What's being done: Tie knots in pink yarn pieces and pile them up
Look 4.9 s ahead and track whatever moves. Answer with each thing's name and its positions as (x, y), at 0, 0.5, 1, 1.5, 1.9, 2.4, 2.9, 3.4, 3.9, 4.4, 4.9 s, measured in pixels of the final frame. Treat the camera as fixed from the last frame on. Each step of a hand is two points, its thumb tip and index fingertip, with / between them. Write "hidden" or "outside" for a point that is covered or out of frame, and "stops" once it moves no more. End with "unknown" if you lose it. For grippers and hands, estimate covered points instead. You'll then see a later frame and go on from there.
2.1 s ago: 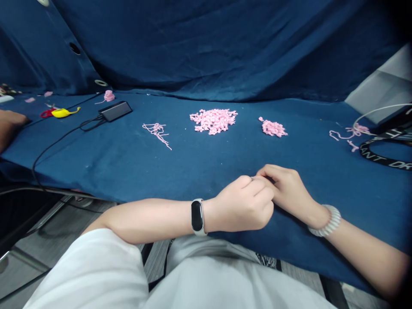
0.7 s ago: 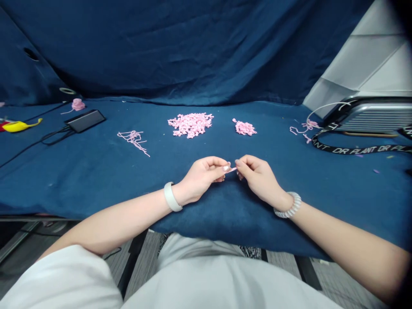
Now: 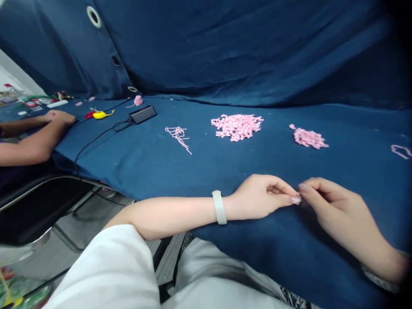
pink yarn piece: hidden hidden (305, 192) (307, 196) (304, 193) (298, 185) (301, 188) (301, 190) (297, 193) stops
left hand: (302, 202)/(297, 201) (302, 197)/(297, 197) (305, 190)/(298, 189) (308, 189)/(294, 180) (303, 184)/(286, 178) (290, 176)/(283, 166) (287, 176)/(289, 176) (295, 201)/(293, 200) (292, 203)/(296, 202) (304, 197)/(293, 202) (307, 198)/(293, 202)
right hand: (297, 187)/(301, 198) (297, 187)/(300, 197) (312, 181)/(307, 193) (317, 188)/(312, 199) (316, 187)/(312, 197) (311, 182)/(307, 196) (324, 177)/(315, 190) (320, 178)/(314, 191) (314, 180)/(310, 194) (322, 180)/(297, 187) (303, 188)/(294, 195)

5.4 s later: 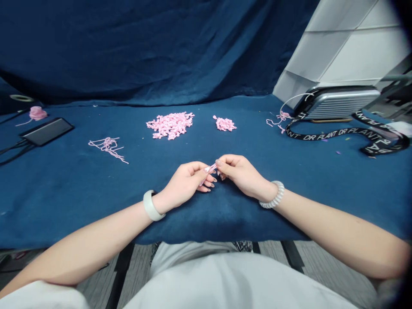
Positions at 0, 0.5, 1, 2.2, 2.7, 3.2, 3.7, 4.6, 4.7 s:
pink yarn piece: (212, 167) (213, 169) (212, 171) (213, 171) (211, 174) (210, 163) (209, 159) (212, 163) (213, 164)
left hand: (213, 168)/(213, 175) (213, 168)/(211, 167) (214, 171)/(215, 175) (214, 173)/(216, 169) (213, 171)/(211, 173) (201, 158)/(199, 163) (192, 157)/(192, 153) (195, 151)/(212, 156) (204, 159)/(211, 157)
right hand: (215, 162)/(221, 173) (215, 164)/(220, 172) (211, 164)/(215, 174) (213, 165)/(218, 175) (212, 166)/(219, 175) (218, 155)/(223, 165) (227, 145)/(229, 157) (215, 167)/(211, 170) (216, 164)/(214, 170)

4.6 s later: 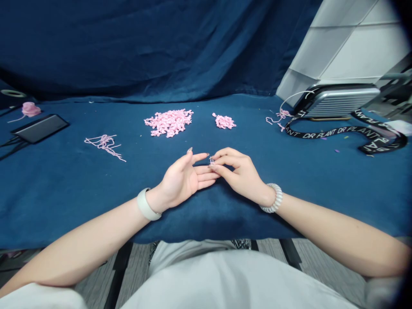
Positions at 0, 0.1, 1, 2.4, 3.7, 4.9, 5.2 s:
pink yarn piece: (212, 161) (212, 162) (214, 182) (212, 185) (211, 188) (207, 183) (204, 191)
left hand: (194, 149)/(211, 154) (204, 157)/(210, 155) (211, 176)/(221, 173) (211, 169)/(208, 177) (213, 175)/(212, 179) (200, 156)/(197, 159) (207, 162)/(204, 167)
right hand: (214, 166)/(211, 168) (216, 162)/(213, 168) (210, 175)/(216, 189) (207, 175)/(213, 190) (209, 176)/(212, 190) (211, 181)/(213, 190) (211, 191)/(218, 197)

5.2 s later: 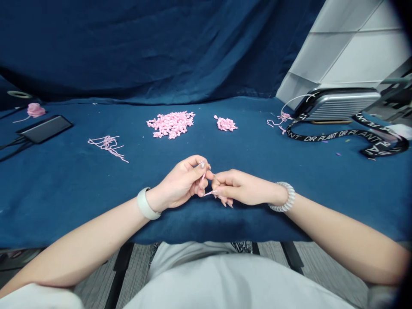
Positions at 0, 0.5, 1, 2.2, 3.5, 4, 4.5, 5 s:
pink yarn piece: (207, 192) (210, 198) (210, 189) (212, 186) (217, 179) (215, 175) (215, 177) (216, 181)
left hand: (210, 164)/(207, 169) (211, 164)/(207, 169) (212, 166)/(207, 162) (218, 176)/(211, 171) (219, 178)/(209, 172) (216, 176)/(206, 171) (217, 176)/(207, 170) (220, 180)/(215, 181)
right hand: (213, 193)/(220, 199) (218, 197)/(211, 201) (217, 185)/(220, 191) (218, 170)/(219, 178) (217, 168)/(220, 177) (221, 160)/(222, 174) (216, 169)/(217, 179) (217, 169)/(220, 178)

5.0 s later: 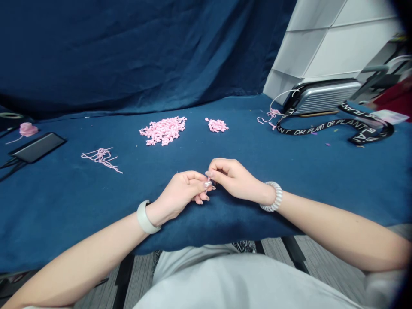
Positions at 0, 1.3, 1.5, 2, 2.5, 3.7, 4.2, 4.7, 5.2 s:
left hand: (212, 183)/(208, 184) (209, 177)/(209, 183) (210, 179)/(211, 185) (209, 179)/(207, 187) (208, 177)/(207, 182) (212, 183)/(210, 188) (213, 184)/(211, 190) (214, 188)/(210, 195) (214, 186)/(214, 189)
right hand: (207, 172)/(212, 180) (208, 169)/(209, 176) (208, 168)/(211, 176) (210, 165)/(206, 172) (207, 170)/(208, 175) (205, 173)/(214, 184) (206, 170)/(214, 182) (204, 182)/(216, 192) (208, 174)/(216, 184)

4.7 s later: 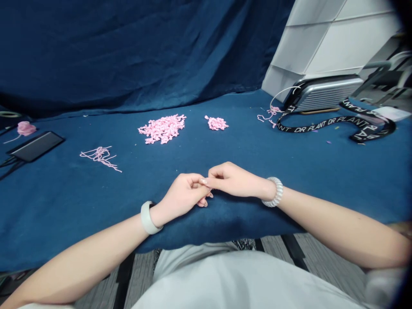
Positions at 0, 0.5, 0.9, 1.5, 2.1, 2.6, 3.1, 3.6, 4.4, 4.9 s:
pink yarn piece: (209, 181) (210, 183) (211, 190) (212, 172) (214, 194) (203, 171) (203, 172) (204, 175) (205, 184) hidden
left hand: (213, 187)/(210, 193) (214, 185)/(213, 188) (212, 185)/(209, 190) (212, 183)/(210, 186) (208, 197)/(213, 203) (202, 181)/(208, 180) (203, 172)/(202, 175) (204, 172)/(202, 178) (208, 184)/(204, 187) (213, 195)/(204, 195)
right hand: (203, 181)/(216, 190) (207, 173)/(215, 183) (208, 174)/(212, 180) (215, 158)/(222, 167) (203, 170)/(214, 182) (203, 165)/(211, 176) (206, 164)/(209, 173) (207, 167)/(211, 174) (207, 175)/(209, 179) (199, 187)/(204, 183)

